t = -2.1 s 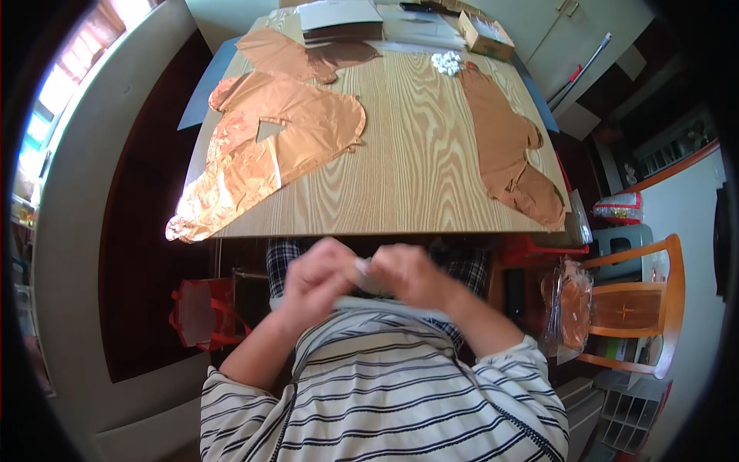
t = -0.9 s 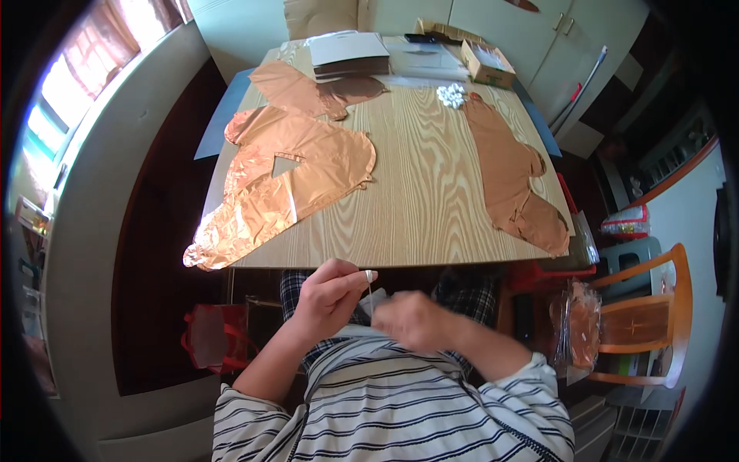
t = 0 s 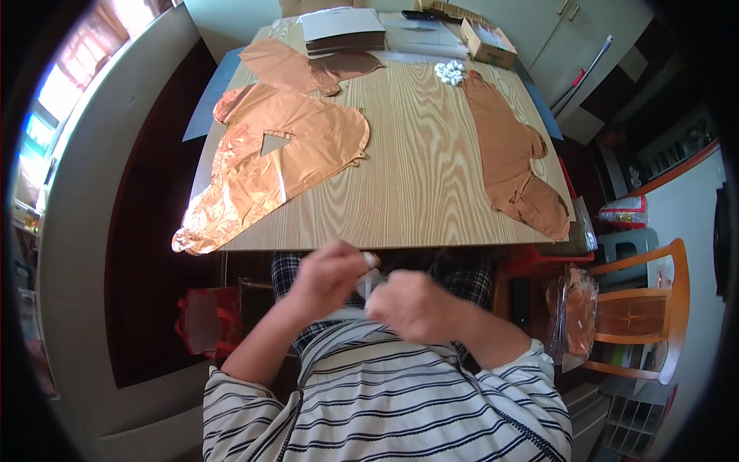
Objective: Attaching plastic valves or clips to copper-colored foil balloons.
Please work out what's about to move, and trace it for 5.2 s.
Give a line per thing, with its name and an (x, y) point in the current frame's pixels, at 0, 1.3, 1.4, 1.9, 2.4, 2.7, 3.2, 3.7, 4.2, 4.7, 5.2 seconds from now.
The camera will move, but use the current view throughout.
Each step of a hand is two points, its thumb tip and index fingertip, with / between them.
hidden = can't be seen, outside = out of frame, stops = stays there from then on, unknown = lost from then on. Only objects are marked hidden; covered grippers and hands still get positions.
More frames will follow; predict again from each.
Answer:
white ribbon coil: (369, 260) (370, 261) (379, 270) (367, 250) (373, 263) (383, 267) (383, 271) (378, 269) (384, 277) (380, 267) (386, 285)
left hand: (364, 279)/(374, 273) (366, 276)/(382, 270) (368, 278)/(383, 271) (363, 269)/(376, 260) (375, 279)/(385, 267) (382, 281)/(384, 276) (379, 280)/(392, 272) (381, 279)/(386, 275) (381, 283)/(392, 282) (374, 271)/(388, 270) (373, 285)/(388, 287)
right hand: (378, 306)/(384, 304) (385, 287)/(389, 290) (388, 287)/(392, 291) (380, 297)/(386, 296) (383, 277)/(390, 279) (385, 269)/(401, 270) (381, 292)/(383, 294) (415, 282)/(410, 269) (391, 285)/(388, 279) (383, 282)/(379, 277) (399, 287)/(398, 279)

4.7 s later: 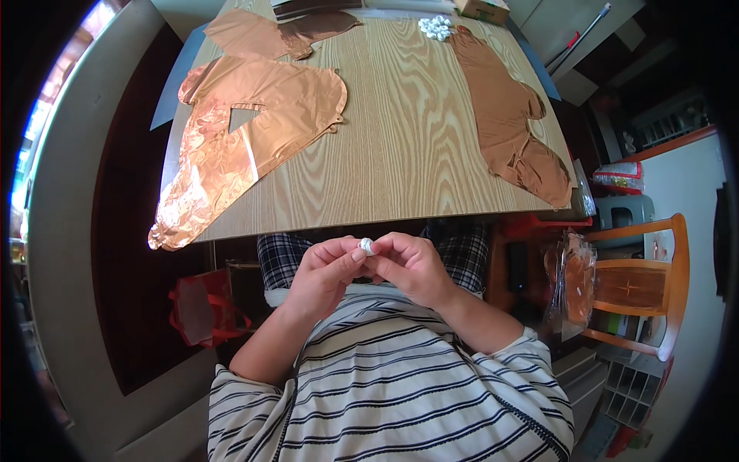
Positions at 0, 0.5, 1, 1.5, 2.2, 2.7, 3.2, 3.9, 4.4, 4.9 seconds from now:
white ribbon coil: (366, 246) (375, 265) (383, 293) (438, 90) hidden hidden hidden hidden hidden hidden
white ribbon coil: hidden hidden hidden hidden hidden hidden (351, 277) (332, 255) stops
left hand: (360, 251)/(375, 250) (360, 265)/(377, 266) (370, 291)/(381, 290) (375, 208)/(387, 193) (369, 267)/(381, 258) (324, 265)/(325, 257) (333, 281)/(332, 274) (324, 259)/(324, 255) (339, 276)/(341, 268) (317, 253)/(327, 251)
right hand: (371, 261)/(367, 256) (389, 266)/(388, 259) (391, 295)/(392, 283) (438, 90)/(442, 95) (458, 36)/(460, 36) (384, 275)/(388, 270) (373, 280)/(374, 275) (350, 264)/(351, 262) (348, 263)/(321, 249) (351, 289)/(352, 290)

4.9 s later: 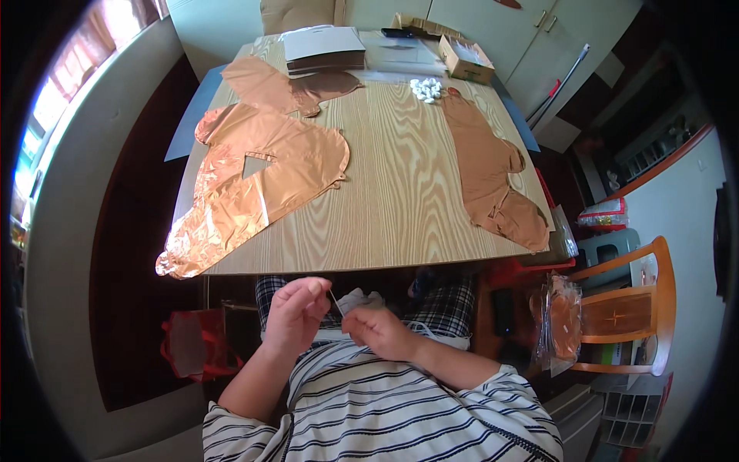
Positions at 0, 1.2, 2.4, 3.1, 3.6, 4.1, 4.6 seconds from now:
white ribbon coil: (334, 299) (364, 315) (337, 277) (349, 297) (377, 326) (372, 306) (342, 280)
left hand: (320, 292)/(328, 291) (351, 328)/(359, 319) (332, 285)/(341, 277) (348, 313)/(355, 308) (359, 327)/(370, 321) (360, 321)/(368, 315) (349, 307)/(357, 302)
right hand: (348, 327)/(349, 329) (366, 306)/(368, 306) (356, 337)/(361, 338) (367, 317)/(369, 318) (369, 297)/(375, 303) (370, 309)/(377, 309) (366, 331)/(370, 328)

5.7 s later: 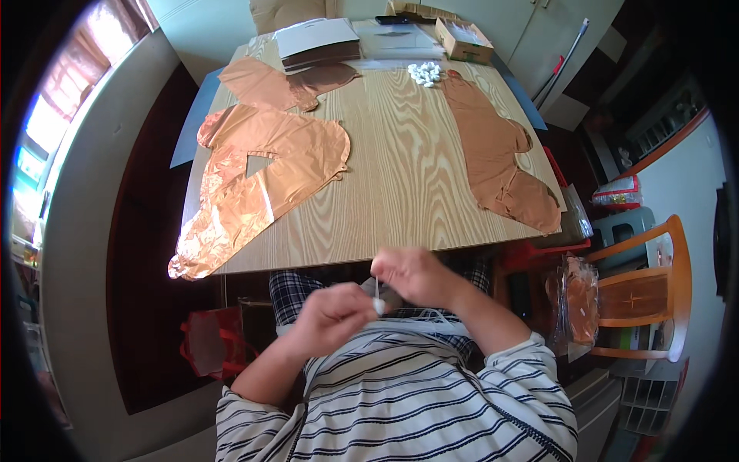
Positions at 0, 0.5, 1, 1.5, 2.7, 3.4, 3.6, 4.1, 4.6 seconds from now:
white ribbon coil: (379, 305) (369, 287) (369, 281) (364, 277) (370, 302) (368, 301) (364, 289) (376, 315) (380, 323)
left hand: (369, 305)/(376, 300) (363, 289)/(370, 288) (363, 285)/(376, 284) (358, 281)/(375, 278) (364, 304)/(375, 309) (360, 303)/(370, 304) (355, 293)/(370, 294) (369, 313)/(377, 319) (374, 321)/(381, 321)
right hand: (374, 284)/(378, 282) (368, 286)/(373, 284) (378, 275)/(387, 273) (382, 299)/(376, 289) (378, 293)/(375, 295) (385, 313)/(369, 288) (377, 307)/(374, 293) (380, 322)/(378, 301) (384, 331)/(390, 318)

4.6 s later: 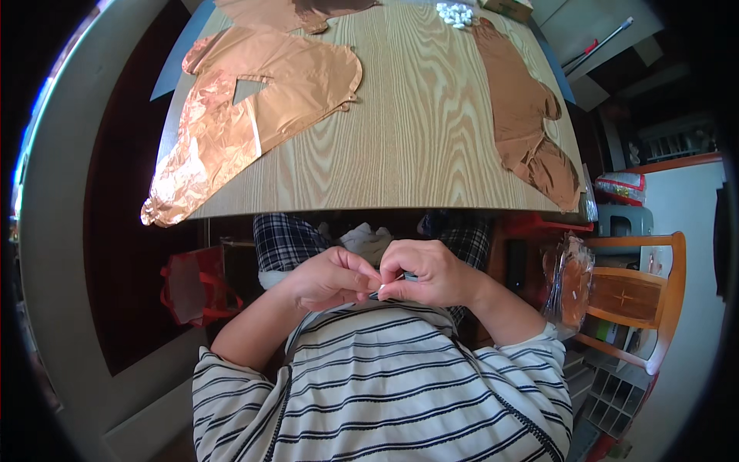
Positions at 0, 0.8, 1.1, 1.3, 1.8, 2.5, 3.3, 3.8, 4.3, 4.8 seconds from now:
white ribbon coil: (381, 289) (458, 34) (457, 27) stops
white ribbon coil: hidden hidden hidden hidden hidden (350, 242) (372, 271) (371, 288) (369, 261) (352, 227)
left hand: (371, 281)/(378, 282) (359, 249)/(370, 249) (358, 247)/(369, 248) (348, 249)/(357, 247) (318, 252)/(319, 246) (354, 260)/(357, 254) (355, 275)/(366, 270) (360, 295)/(372, 291) (350, 265)/(363, 254) (340, 254)/(356, 241)
right hand: (383, 295)/(391, 281) (455, 33)/(465, 39) (460, 21)/(465, 29) (480, 31)/(485, 34) (379, 264)/(379, 255) (366, 247)/(355, 239) (374, 268)/(374, 267) (370, 258)/(374, 259) (372, 288)/(374, 283) (373, 304)/(372, 302)

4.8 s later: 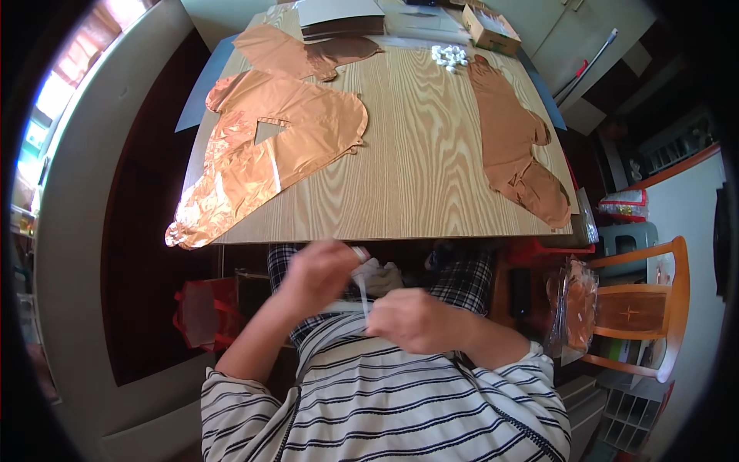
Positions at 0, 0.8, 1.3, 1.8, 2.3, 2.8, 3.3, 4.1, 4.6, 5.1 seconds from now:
white ribbon coil: (360, 254) (347, 241) (349, 248) (371, 285) (356, 274) (349, 266) (375, 288) (386, 295) (375, 276) (357, 254)
left hand: (350, 279)/(364, 266) (352, 265)/(362, 257) (355, 275)/(363, 270) (360, 291)/(369, 287) (349, 284)/(358, 283) (353, 285)/(365, 276) (364, 291)/(376, 286) (373, 295)/(385, 291) (367, 284)/(378, 277) (358, 270)/(374, 268)
right hand: (379, 321)/(378, 320) (378, 305)/(379, 303) (375, 288)/(383, 285) (379, 279)/(387, 277) (371, 300)/(375, 300) (372, 298)/(381, 298) (386, 279)/(387, 277) (382, 278)/(390, 278) (379, 287)/(386, 285) (373, 289)/(380, 288)

